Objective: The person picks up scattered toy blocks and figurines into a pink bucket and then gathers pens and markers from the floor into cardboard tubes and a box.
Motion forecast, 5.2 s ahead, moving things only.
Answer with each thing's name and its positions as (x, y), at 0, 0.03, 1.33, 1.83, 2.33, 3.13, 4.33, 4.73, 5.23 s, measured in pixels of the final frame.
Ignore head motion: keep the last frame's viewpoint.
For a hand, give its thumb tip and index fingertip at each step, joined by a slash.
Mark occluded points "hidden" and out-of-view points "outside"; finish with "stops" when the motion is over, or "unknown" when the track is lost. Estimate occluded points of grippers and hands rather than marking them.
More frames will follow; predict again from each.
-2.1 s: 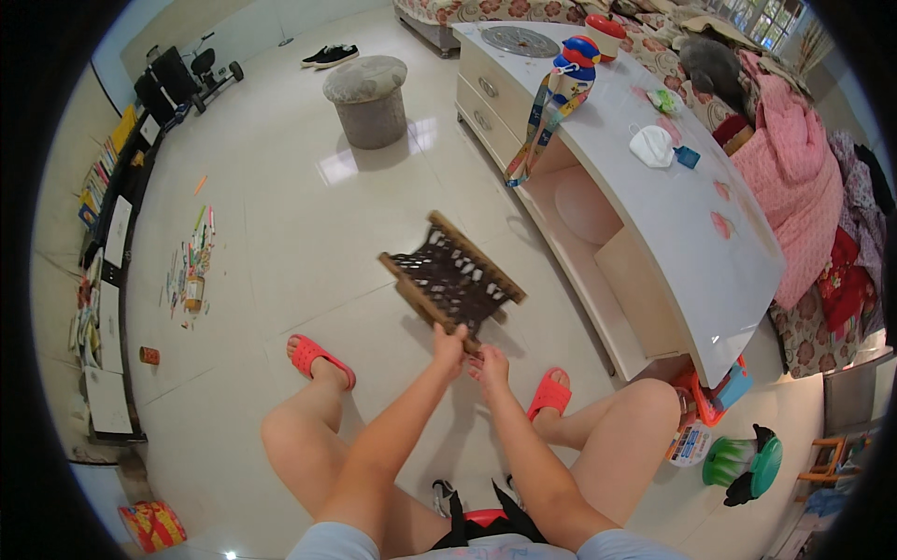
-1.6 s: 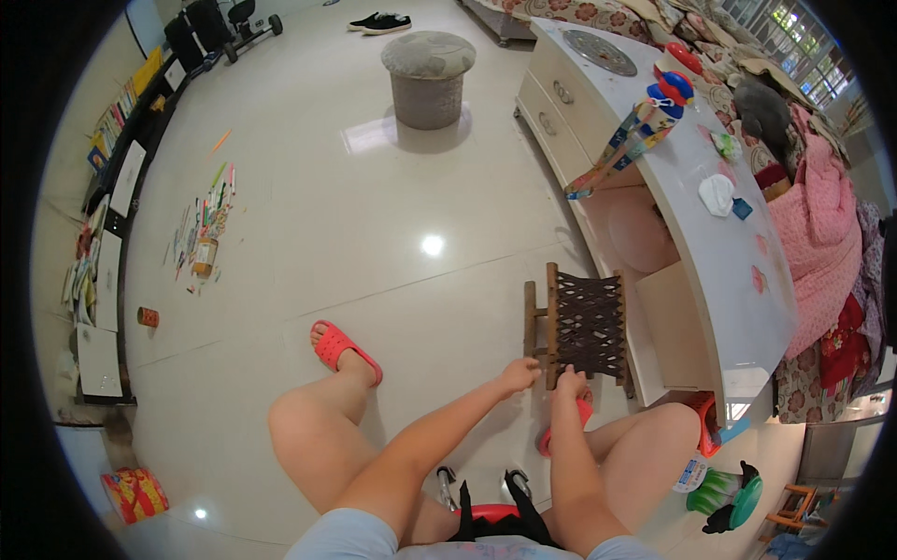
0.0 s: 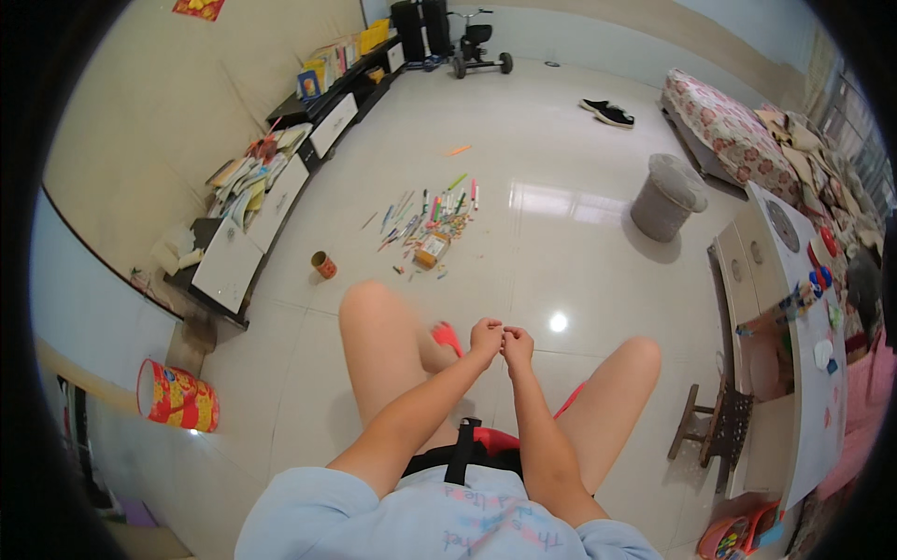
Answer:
orange-brown patterned tube cup: (324, 265) (324, 265) (326, 265) (352, 269) (373, 262) stops
left hand: (500, 327)/(503, 324) (492, 328)/(494, 324) (343, 274)/(334, 266) (362, 275)/(358, 275) (368, 282)/(373, 275) (295, 312)/(286, 306) (269, 322)/(257, 312) (261, 309)/(249, 300) (272, 309)/(259, 300)
right hand: (509, 332)/(507, 328) (503, 333)/(500, 328) (425, 306)/(423, 306) (411, 287)/(410, 287) (389, 290)/(387, 289) (312, 311)/(310, 312) (297, 317)/(296, 311) stops

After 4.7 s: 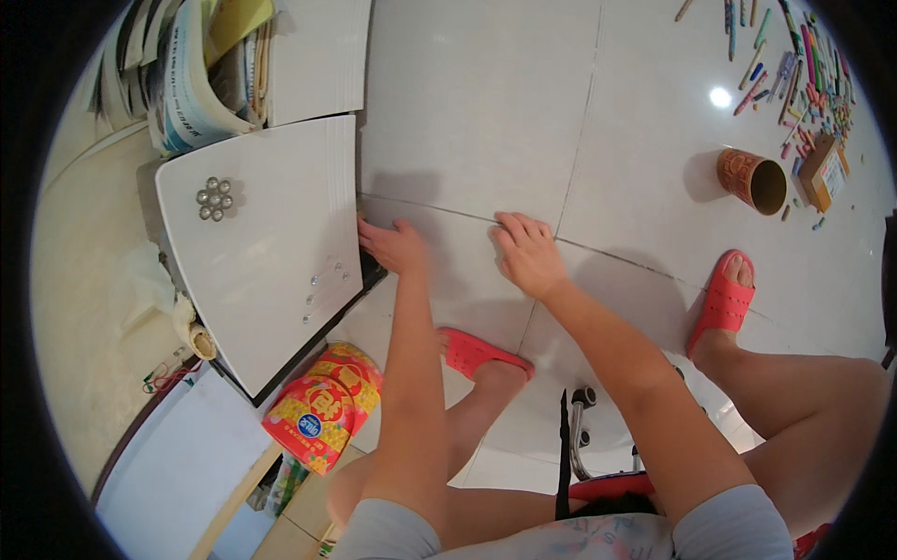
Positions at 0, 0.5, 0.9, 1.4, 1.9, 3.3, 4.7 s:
tan ribbed tube holder: (360, 218) (368, 197) (388, 178) (446, 164) (606, 286) (835, 421) (811, 247)
left hand: (396, 222)/(359, 216) (428, 225)/(387, 221) (431, 212)/(383, 214) (468, 169)/(445, 184) (617, 296)/(588, 277) (807, 402)/(854, 385) (733, 162)/(730, 166)
right hand: (509, 252)/(501, 233) (514, 251)/(505, 236) (520, 257)/(509, 234) (525, 257)/(515, 242) (672, 239)/(669, 234) (830, 388)/(836, 353) (801, 229)/(797, 217)

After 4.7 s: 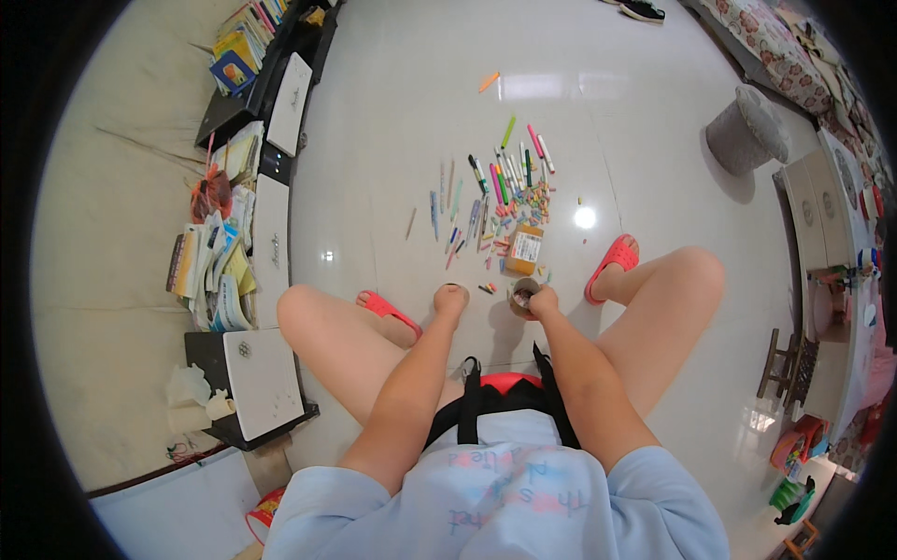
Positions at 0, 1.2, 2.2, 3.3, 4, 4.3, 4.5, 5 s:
orange-brown patterned tube cup: (450, 290) (465, 273) (462, 259) stops
tan ribbed tube holder: (526, 298) (575, 260) (573, 254) (562, 223) (570, 221) stops
small cardboard box: (524, 249) (524, 249) (530, 234) (528, 294) (535, 321) (522, 320) (530, 307) (525, 299)
left hand: (458, 291)/(459, 293) (459, 281)/(454, 274) (496, 259)/(491, 251) (522, 316)/(520, 311) (514, 322)/(514, 314) (488, 310)/(485, 300) (497, 308)/(496, 295) (506, 291)/(501, 280)
right hand: (527, 292)/(525, 288) (578, 272)/(587, 273) (521, 253)/(551, 245) (567, 236)/(571, 240) (551, 325)/(557, 318) (551, 316)/(553, 315) (559, 303)/(561, 302) (505, 271)/(512, 271)

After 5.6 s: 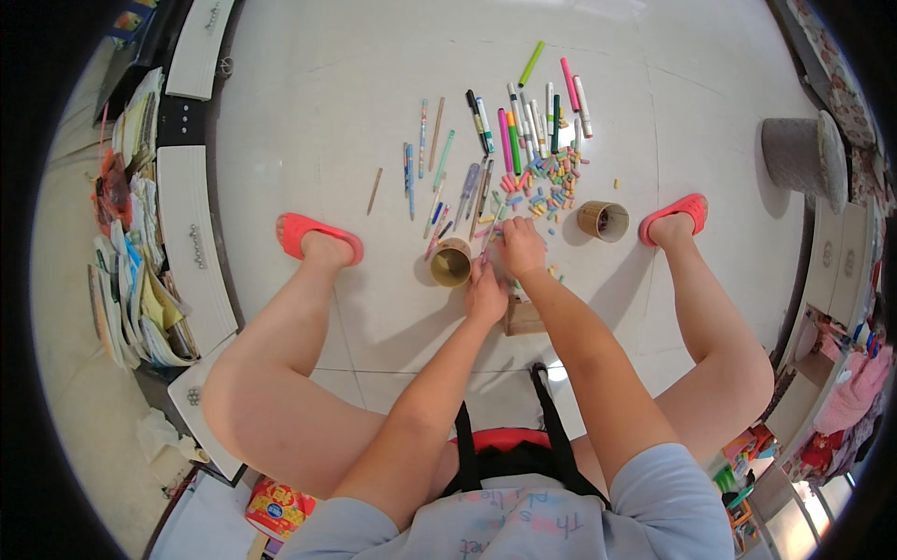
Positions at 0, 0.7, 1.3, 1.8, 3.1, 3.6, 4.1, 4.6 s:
small cardboard box: (527, 314) (527, 314) (530, 312) (535, 313) (525, 315) (524, 312) (524, 298) (524, 286)
handful of colored chalk pieces: (505, 231) (553, 296) (517, 320) (520, 326) (510, 327) (513, 324) (523, 298) (517, 286)
left hand: (501, 283)/(490, 260) (499, 280)/(486, 258) (493, 305)/(479, 280) (499, 306)/(485, 282) (497, 312)/(486, 291) (496, 316)/(485, 295) (495, 317)/(483, 296) (502, 311)/(494, 281)
right hand: (503, 241)/(505, 231) (545, 284)/(548, 286) (514, 296)/(514, 301) (513, 304)/(513, 306) (504, 308)/(498, 311) (501, 308)/(497, 310) (515, 284)/(512, 283) (514, 274)/(511, 270)

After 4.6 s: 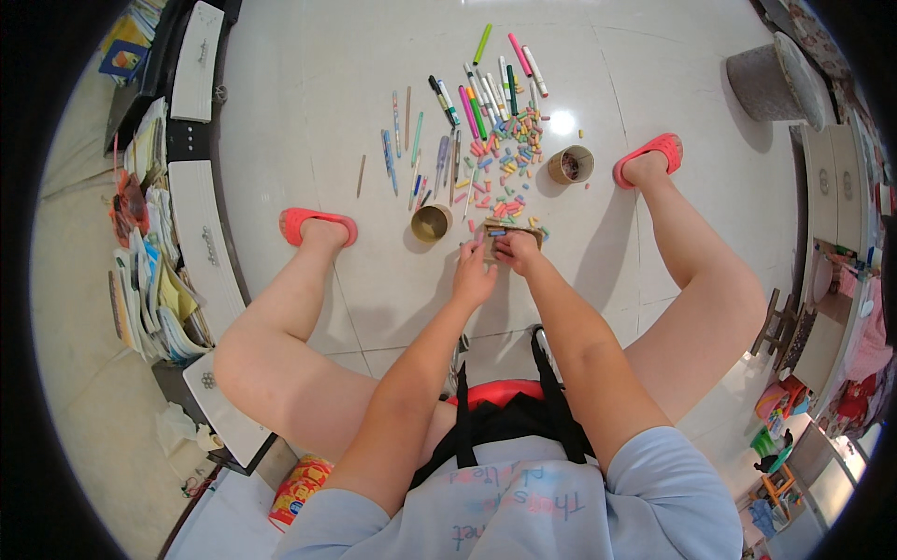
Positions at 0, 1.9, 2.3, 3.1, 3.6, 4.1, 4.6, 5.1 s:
left hand: (493, 268)/(481, 240) (473, 259)/(472, 254) (483, 238)/(483, 234) (469, 190)/(465, 187) (471, 173)/(473, 175) (496, 153)/(484, 154) (498, 189)/(494, 196) (499, 248)/(503, 253)
right hand: (503, 235)/(500, 232) (511, 239)/(511, 241) (525, 233)/(523, 239) (486, 188)/(492, 190) (495, 171)/(493, 164) (507, 189)/(509, 184) (524, 220)/(529, 219) (503, 246)/(507, 246)

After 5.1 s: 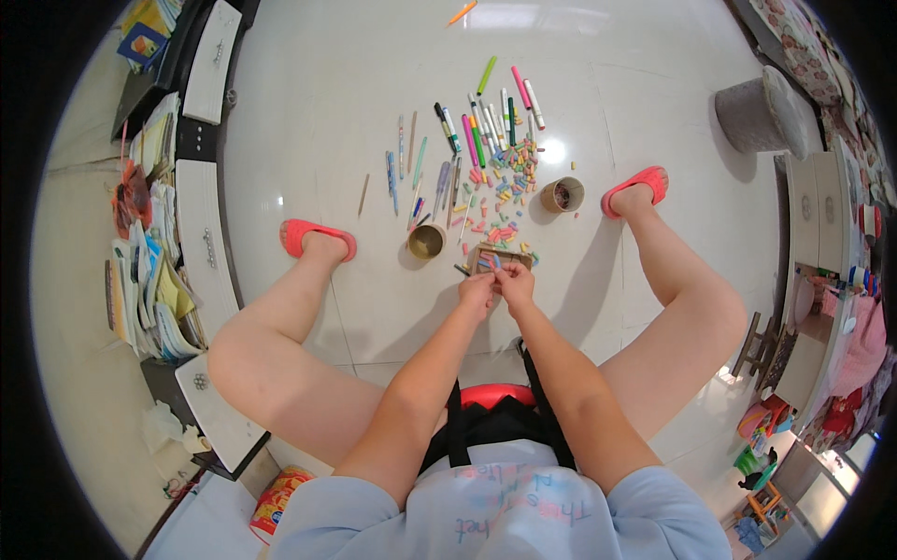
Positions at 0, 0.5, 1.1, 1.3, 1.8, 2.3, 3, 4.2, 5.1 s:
left hand: (493, 271)/(496, 276) (467, 281)/(473, 279) (474, 276)/(474, 278) (475, 274)/(477, 277) (483, 269)/(488, 272) (468, 275)/(470, 277) (471, 275)/(474, 277) (484, 283)/(479, 268) (485, 283)/(482, 265)

